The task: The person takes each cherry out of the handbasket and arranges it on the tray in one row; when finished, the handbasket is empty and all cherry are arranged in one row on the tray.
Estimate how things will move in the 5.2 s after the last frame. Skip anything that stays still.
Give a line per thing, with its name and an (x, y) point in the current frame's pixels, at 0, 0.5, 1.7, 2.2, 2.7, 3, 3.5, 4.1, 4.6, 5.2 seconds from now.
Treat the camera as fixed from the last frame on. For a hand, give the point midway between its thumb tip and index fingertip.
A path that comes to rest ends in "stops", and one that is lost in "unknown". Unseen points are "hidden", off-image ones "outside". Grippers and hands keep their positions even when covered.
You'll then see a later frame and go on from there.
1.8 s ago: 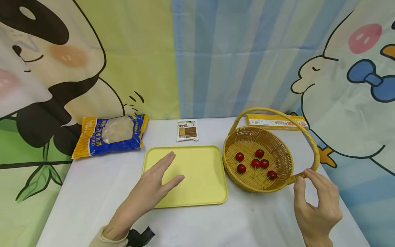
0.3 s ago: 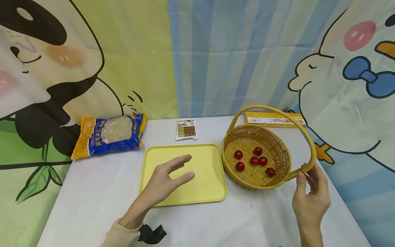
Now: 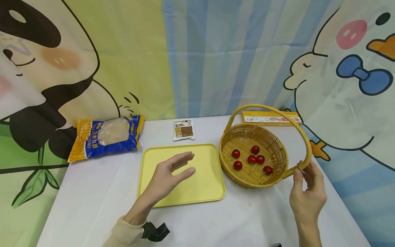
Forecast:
left hand: (192, 162) (202, 158) (207, 157) (213, 156) (218, 155) (221, 155) (224, 154) (230, 155) (233, 155) (236, 154)

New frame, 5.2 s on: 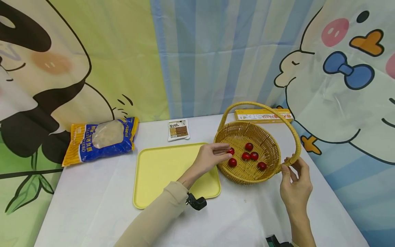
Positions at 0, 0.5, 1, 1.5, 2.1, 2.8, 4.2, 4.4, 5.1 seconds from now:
red cherry: (233, 163) (233, 163) (233, 163) (233, 163) (233, 162) (233, 162) (235, 155) (231, 151) (214, 147)
left hand: (230, 151) (234, 152) (236, 157) (234, 162) (231, 165) (232, 164) (236, 156) (232, 153) (214, 149)

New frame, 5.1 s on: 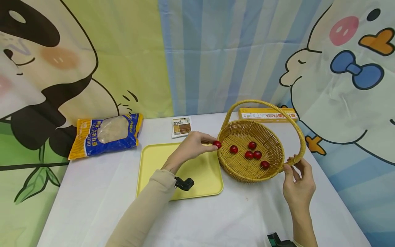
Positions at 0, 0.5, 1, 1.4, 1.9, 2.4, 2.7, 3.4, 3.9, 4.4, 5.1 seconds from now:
red cherry: (217, 145) (193, 146) (164, 150) (154, 152) stops
left hand: (217, 147) (193, 148) (162, 152) (153, 154) (152, 153) (154, 147) (179, 131) (231, 132) (243, 138) (238, 142) (237, 144)

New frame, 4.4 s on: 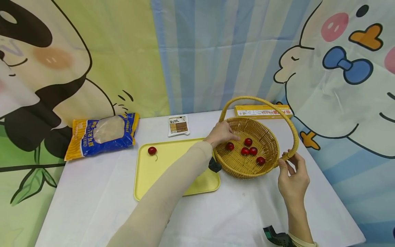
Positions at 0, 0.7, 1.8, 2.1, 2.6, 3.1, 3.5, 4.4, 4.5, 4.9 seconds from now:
red cherry: (230, 146) (230, 146) (233, 146) (235, 145) (234, 140) (214, 132) (186, 137) (165, 147) stops
left hand: (234, 139) (233, 142) (233, 145) (235, 143) (235, 137) (212, 129) (184, 133) (164, 143) stops

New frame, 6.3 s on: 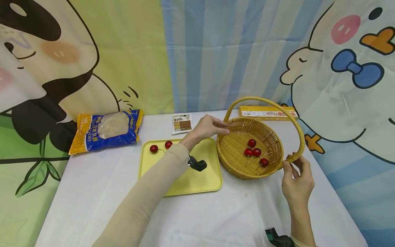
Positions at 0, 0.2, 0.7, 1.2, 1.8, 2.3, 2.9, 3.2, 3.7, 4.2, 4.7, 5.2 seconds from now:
red cherry: (248, 152) (248, 152) (248, 152) (248, 152) (248, 152) (248, 152) (250, 152) (251, 151) (252, 151) (253, 151) (250, 145) (236, 137)
left hand: (229, 130) (236, 133) (248, 142) (250, 146) (249, 144) (249, 145) (248, 149) (250, 150) (250, 151) (252, 151) (249, 145) (234, 137)

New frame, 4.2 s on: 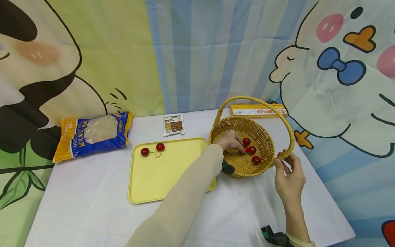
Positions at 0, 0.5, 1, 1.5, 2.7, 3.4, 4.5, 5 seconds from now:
red cherry: (246, 150) (243, 144) (228, 137) (195, 130) (173, 146) stops
left hand: (244, 150) (241, 144) (226, 137) (194, 131) (172, 146) (176, 141) (236, 129) (243, 130)

